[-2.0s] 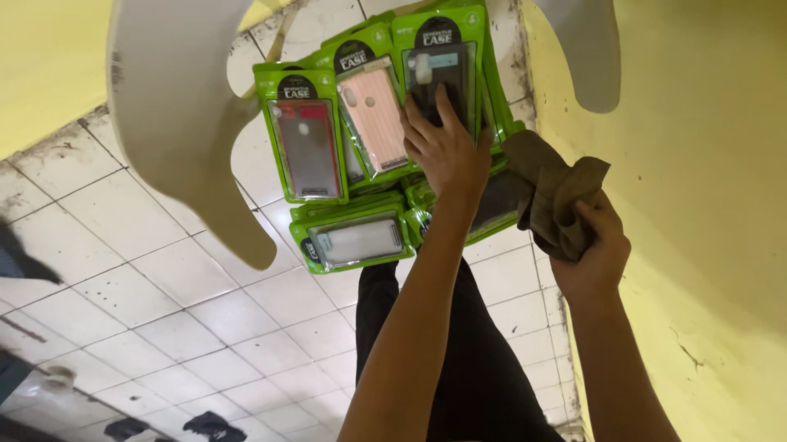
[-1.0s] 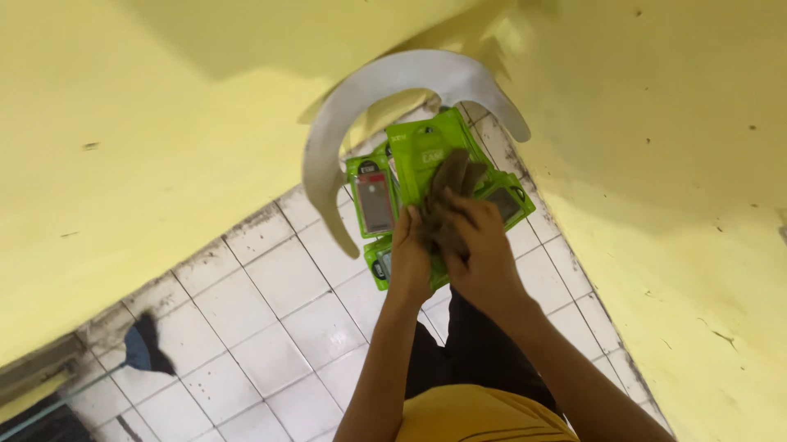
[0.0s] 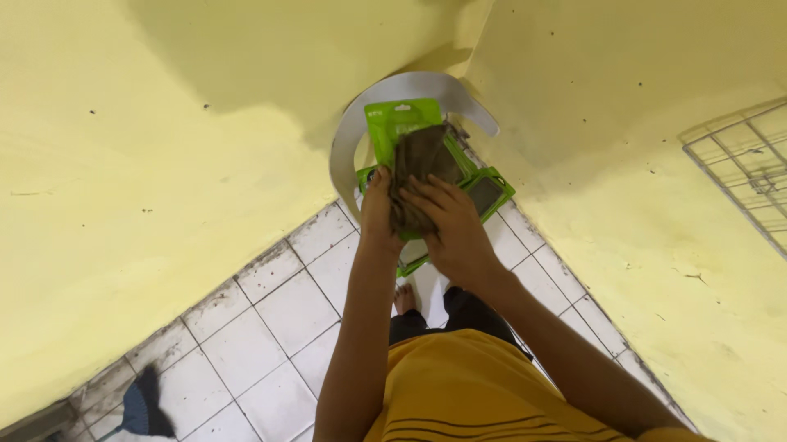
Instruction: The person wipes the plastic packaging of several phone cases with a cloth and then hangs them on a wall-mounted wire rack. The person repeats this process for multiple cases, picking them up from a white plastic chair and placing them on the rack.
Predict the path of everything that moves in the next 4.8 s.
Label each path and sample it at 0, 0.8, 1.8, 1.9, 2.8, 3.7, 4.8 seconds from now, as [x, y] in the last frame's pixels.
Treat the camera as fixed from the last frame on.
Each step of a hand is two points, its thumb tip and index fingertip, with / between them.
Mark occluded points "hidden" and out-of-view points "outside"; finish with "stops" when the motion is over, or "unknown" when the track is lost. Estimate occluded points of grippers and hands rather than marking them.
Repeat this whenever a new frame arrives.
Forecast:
dark brown cloth: [422, 166] [465, 161] [427, 207] [425, 219] [419, 183] stops
black phone case in green package with blue label: [409, 160] [442, 194] [402, 194] [395, 213] [431, 244] outside hidden
left hand: [382, 171]/[400, 162] [417, 186]/[437, 178] [394, 201]/[404, 189] [388, 213]/[396, 205] [424, 241]/[417, 233] outside unknown
right hand: [428, 227]/[404, 189] [477, 167]/[474, 146] [410, 223]/[420, 195] [416, 226]/[422, 203] [462, 222]/[457, 221] outside unknown

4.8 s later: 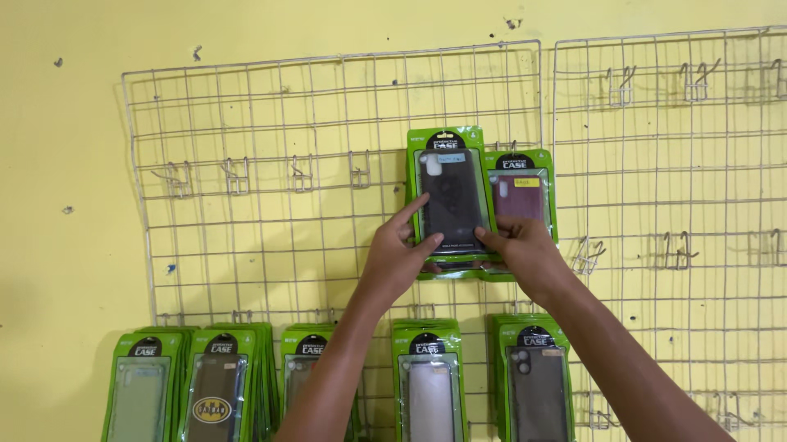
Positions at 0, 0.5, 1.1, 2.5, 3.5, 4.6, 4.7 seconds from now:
left hand: [441, 238]/[427, 194] [432, 276]/[421, 232] outside outside outside outside outside
right hand: [478, 230]/[471, 234] [476, 275]/[475, 275] outside outside outside outside outside

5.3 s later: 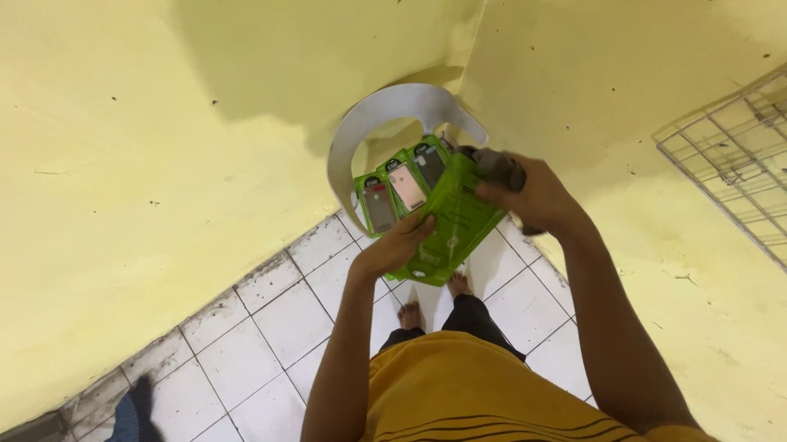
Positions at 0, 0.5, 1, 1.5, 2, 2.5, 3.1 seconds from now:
dark brown cloth: [502, 174] [465, 230] [439, 149] [440, 210] [466, 206] [441, 177] [441, 177]
dark phone case in green package: [453, 221] [421, 182] [423, 155] [384, 174] [406, 222] [420, 233] [571, 255]
left hand: [431, 226]/[431, 217] [420, 200]/[449, 191] [415, 184]/[433, 165] [363, 171]/[382, 163] [390, 228]/[400, 225] [405, 237]/[411, 236] [553, 243]/[560, 248]
right hand: [491, 180]/[490, 170] [475, 248]/[458, 225] [436, 197]/[417, 150] [450, 234]/[431, 208] [455, 199]/[458, 205] [456, 205]/[456, 201] [576, 299]/[574, 283]

